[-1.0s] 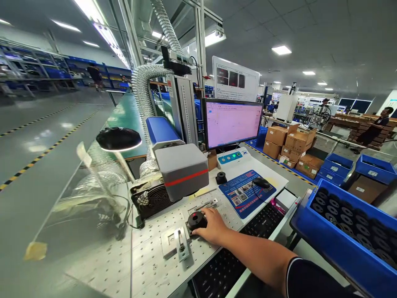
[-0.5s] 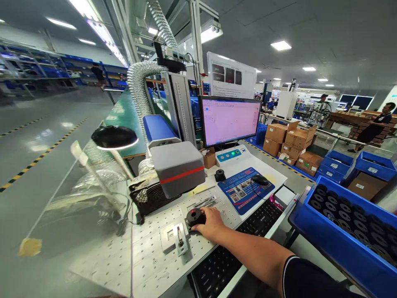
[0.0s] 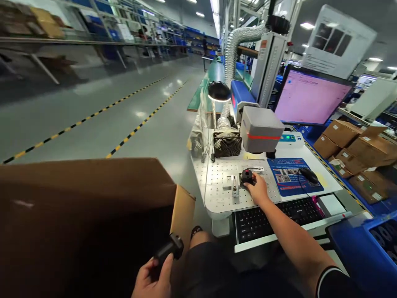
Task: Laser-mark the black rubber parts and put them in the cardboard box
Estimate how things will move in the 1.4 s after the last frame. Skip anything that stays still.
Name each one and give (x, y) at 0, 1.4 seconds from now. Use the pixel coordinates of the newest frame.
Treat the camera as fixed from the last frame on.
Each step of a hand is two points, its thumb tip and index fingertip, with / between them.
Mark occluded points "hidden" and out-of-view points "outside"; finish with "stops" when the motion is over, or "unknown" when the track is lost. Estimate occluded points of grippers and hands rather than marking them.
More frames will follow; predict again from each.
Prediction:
left hand: (171, 255)/(162, 260) (180, 253)/(167, 261)
right hand: (246, 183)/(251, 173) (278, 238)/(272, 224)

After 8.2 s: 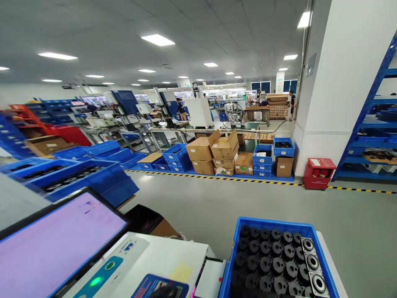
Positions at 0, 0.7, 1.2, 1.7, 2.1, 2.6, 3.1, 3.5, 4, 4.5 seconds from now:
blue plastic tray of black parts: (276, 265) (276, 265) (276, 265) (276, 265) (278, 264) (278, 261) (280, 257) stops

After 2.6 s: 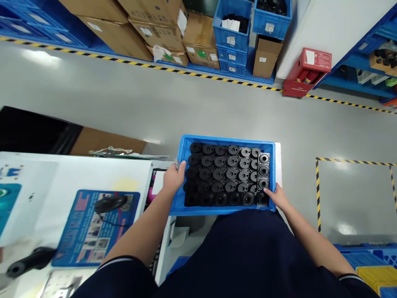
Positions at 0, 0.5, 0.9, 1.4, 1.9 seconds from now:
right hand: (265, 189)/(269, 185) (254, 193)/(259, 176) stops

